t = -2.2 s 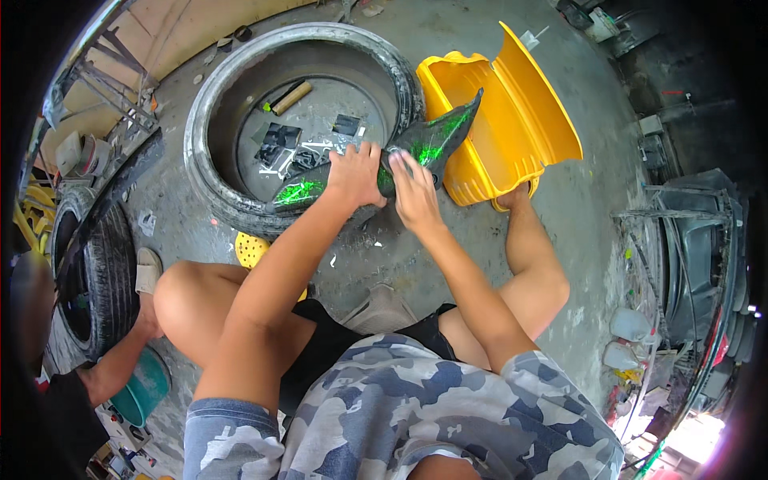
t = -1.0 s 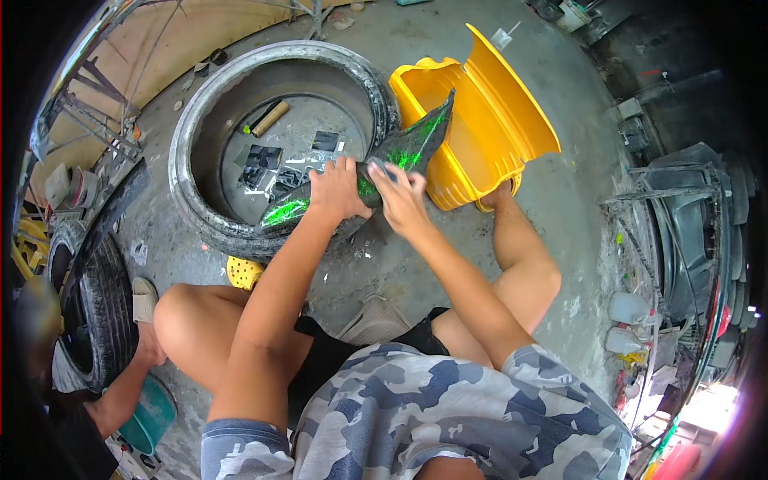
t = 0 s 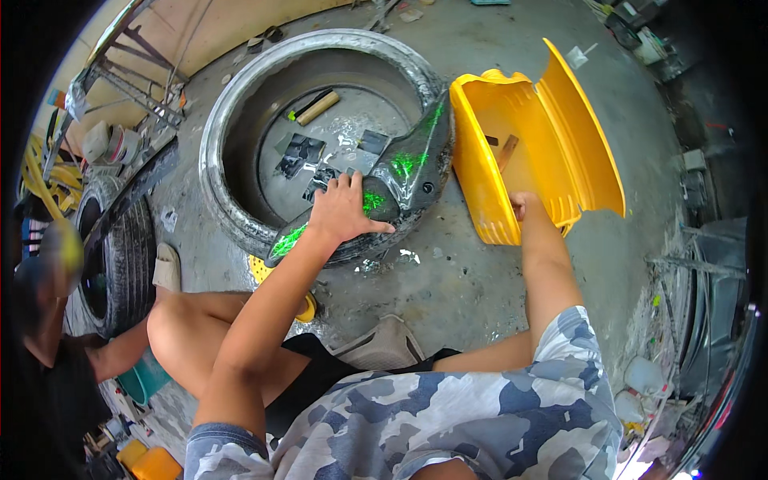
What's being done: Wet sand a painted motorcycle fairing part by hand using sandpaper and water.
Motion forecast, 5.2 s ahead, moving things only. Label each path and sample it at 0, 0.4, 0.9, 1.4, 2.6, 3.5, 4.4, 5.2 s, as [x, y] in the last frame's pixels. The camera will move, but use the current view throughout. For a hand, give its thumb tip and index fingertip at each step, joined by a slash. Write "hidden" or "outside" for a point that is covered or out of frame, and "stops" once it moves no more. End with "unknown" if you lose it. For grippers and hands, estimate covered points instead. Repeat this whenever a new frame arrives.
black and green motorcycle fairing: [379, 196] [347, 198] [335, 199] [330, 197] [333, 202] [348, 188] [301, 86] [335, 125]
dark folded sandpaper piece: [516, 209] [480, 159] [461, 155] hidden [384, 137] [431, 131] hidden [439, 146]
left hand: [390, 231]/[354, 174] [359, 230]/[325, 176] [388, 219]/[365, 173] [369, 228]/[359, 199] [308, 258]/[261, 232] [368, 196]/[343, 159] [322, 98]/[317, 77] [339, 130]/[325, 120]
right hand: [498, 205]/[496, 206] [480, 152]/[469, 148] [455, 144]/[445, 143] [453, 181]/[445, 183] [386, 139]/[384, 127] [430, 122]/[424, 114] [460, 194]/[454, 195] [429, 146]/[425, 139]

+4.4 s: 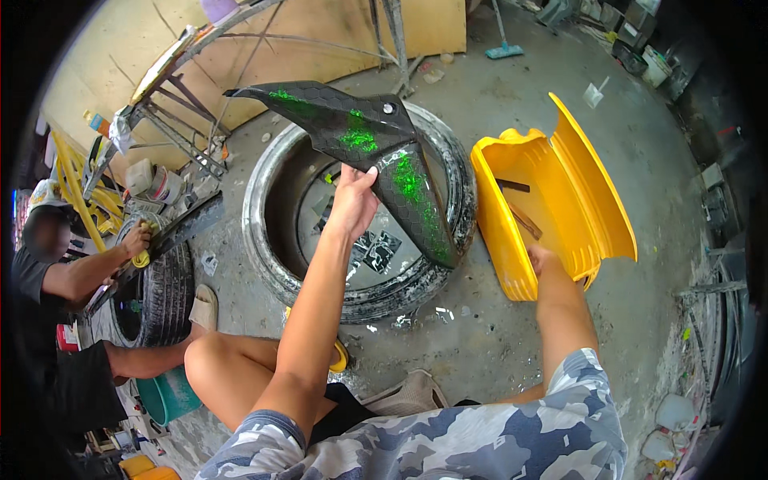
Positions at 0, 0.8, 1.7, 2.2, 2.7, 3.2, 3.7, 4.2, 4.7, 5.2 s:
black and green motorcycle fairing: [374, 146] [412, 183] [384, 245] [392, 247] [399, 255] [409, 250] [402, 253] [399, 254] [395, 259] [394, 259]
dark folded sandpaper piece: hidden [510, 209] [480, 249] [504, 245] [530, 230] hidden hidden hidden hidden hidden
left hand: [394, 159]/[389, 137] [416, 189]/[403, 178] [388, 266]/[397, 262] [435, 276]/[425, 218] [440, 270]/[421, 227] [442, 272]/[425, 231] [439, 270]/[417, 224] [448, 269]/[419, 222] [446, 267]/[411, 227] [442, 271]/[411, 225]
right hand: [540, 253]/[535, 254] [499, 209]/[497, 201] [471, 261]/[473, 238] [504, 242]/[498, 228] [532, 225]/[534, 208] [504, 220]/[509, 205] [478, 243]/[487, 228] [465, 239]/[473, 226] [458, 236]/[458, 226] [456, 236]/[455, 224]

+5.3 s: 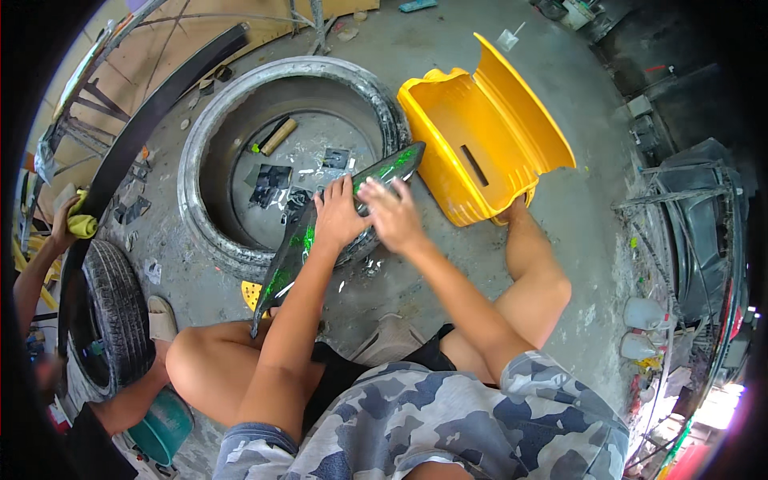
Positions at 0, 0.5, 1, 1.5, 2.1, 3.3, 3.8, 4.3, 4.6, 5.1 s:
black and green motorcycle fairing: [328, 210] [343, 210] [334, 208] [329, 208] [330, 211] [330, 218] [339, 209] [333, 212] [331, 208] [347, 206]
left hand: [379, 214]/[343, 172] [347, 186]/[356, 180] [330, 180]/[347, 175] [339, 179]/[353, 179] [339, 172]/[351, 176] [347, 178]/[354, 183] [351, 178]/[346, 185] [348, 172]/[343, 180] [345, 171]/[340, 175] [367, 171]/[369, 168]
right hand: [378, 192]/[370, 182] [414, 157]/[411, 147] [363, 201]/[362, 187] [370, 212]/[366, 196] [376, 201]/[370, 187] [369, 202]/[358, 191] [404, 162]/[405, 149] [379, 181]/[378, 165] [364, 198]/[359, 184] [426, 149]/[425, 135]

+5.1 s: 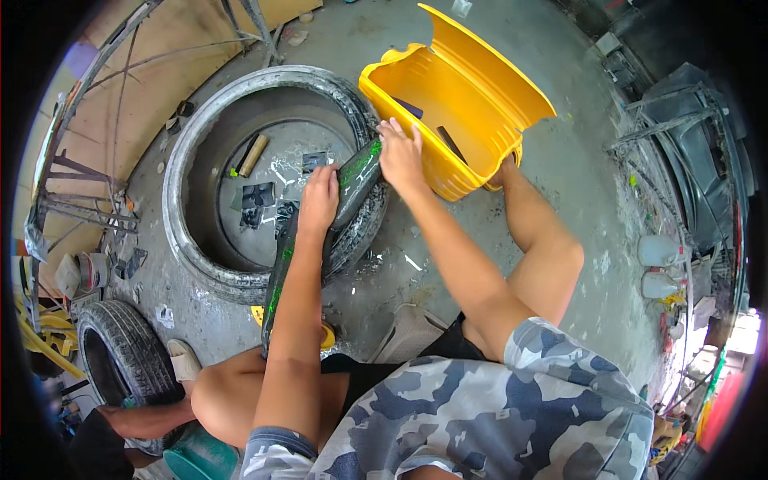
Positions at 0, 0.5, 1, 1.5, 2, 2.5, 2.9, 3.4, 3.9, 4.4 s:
black and green motorcycle fairing: [324, 216] [311, 221] [321, 216] [315, 223] [320, 214] [314, 222] [310, 223] [320, 218] [311, 212] [323, 208]
left hand: [333, 177]/[335, 173] [317, 179]/[322, 177] [324, 170]/[327, 171] [322, 180]/[321, 177] [334, 182]/[332, 168] [323, 186]/[317, 174] [313, 187]/[308, 173] [309, 169]/[328, 169] [294, 176]/[314, 178] [320, 175]/[325, 173]
right hand: [386, 140]/[381, 126] [341, 211]/[330, 197] [376, 147]/[371, 131] [348, 211]/[337, 196] [379, 146]/[377, 132] [354, 183]/[349, 172] [340, 214]/[327, 204] [385, 147]/[380, 133] [338, 198]/[336, 181] [377, 141]/[383, 125]

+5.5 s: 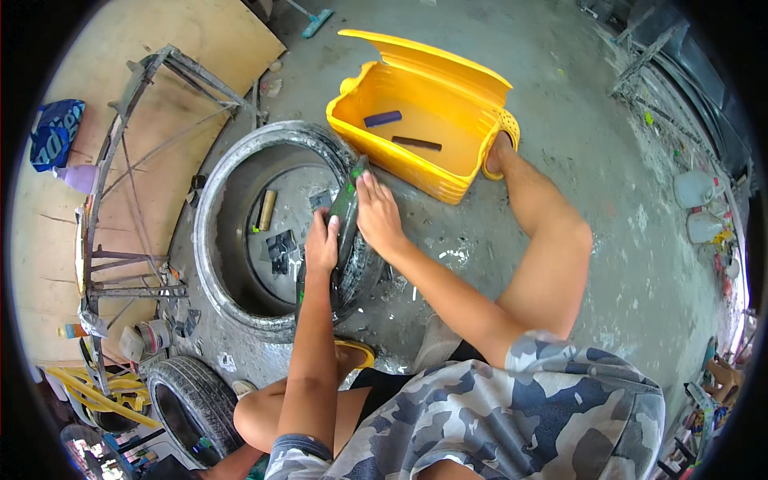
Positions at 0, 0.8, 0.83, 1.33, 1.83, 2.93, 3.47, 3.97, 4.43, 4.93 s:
black and green motorcycle fairing: [334, 240] [310, 260] [329, 250] [352, 231] [349, 234] [340, 216] [336, 250] [329, 245] [333, 263] [327, 263]
dark folded sandpaper piece: hidden [413, 149] [442, 152] hidden hidden hidden hidden hidden hidden hidden
left hand: [334, 216]/[326, 209] [351, 228]/[328, 205] [357, 227]/[334, 203] [381, 213]/[358, 185] [355, 232]/[326, 205] [347, 221]/[337, 186] [364, 230]/[344, 193] [366, 232]/[344, 193] [354, 271]/[315, 230] [340, 262]/[332, 258]
right hand: [363, 195]/[363, 172] [433, 136]/[429, 138] [440, 144]/[439, 146] [485, 169]/[482, 168] [342, 198]/[339, 193] [362, 173]/[361, 151] [373, 206]/[361, 186] [365, 193]/[357, 170] [375, 184]/[361, 164] [358, 222]/[340, 204]

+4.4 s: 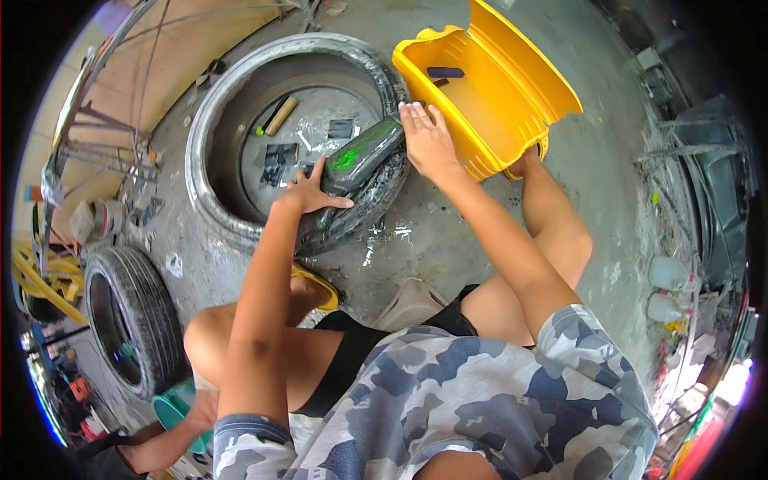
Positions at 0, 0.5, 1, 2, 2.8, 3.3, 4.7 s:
black and green motorcycle fairing: [330, 192] [325, 189] [329, 191] [333, 190] [329, 193] [326, 190] [308, 148]
dark folded sandpaper piece: hidden hidden hidden hidden [359, 171] [397, 116] [488, 134]
left hand: [351, 207]/[322, 153] [341, 193]/[330, 187] [346, 187]/[342, 189] [345, 191]/[340, 189] [352, 196]/[333, 179] [372, 187]/[325, 162] [319, 177]/[326, 117]
right hand: [410, 130]/[404, 107] [380, 159]/[370, 135] [386, 148]/[376, 126] [403, 125]/[400, 104] [377, 182]/[367, 158] [397, 146]/[389, 127] [502, 135]/[489, 123]

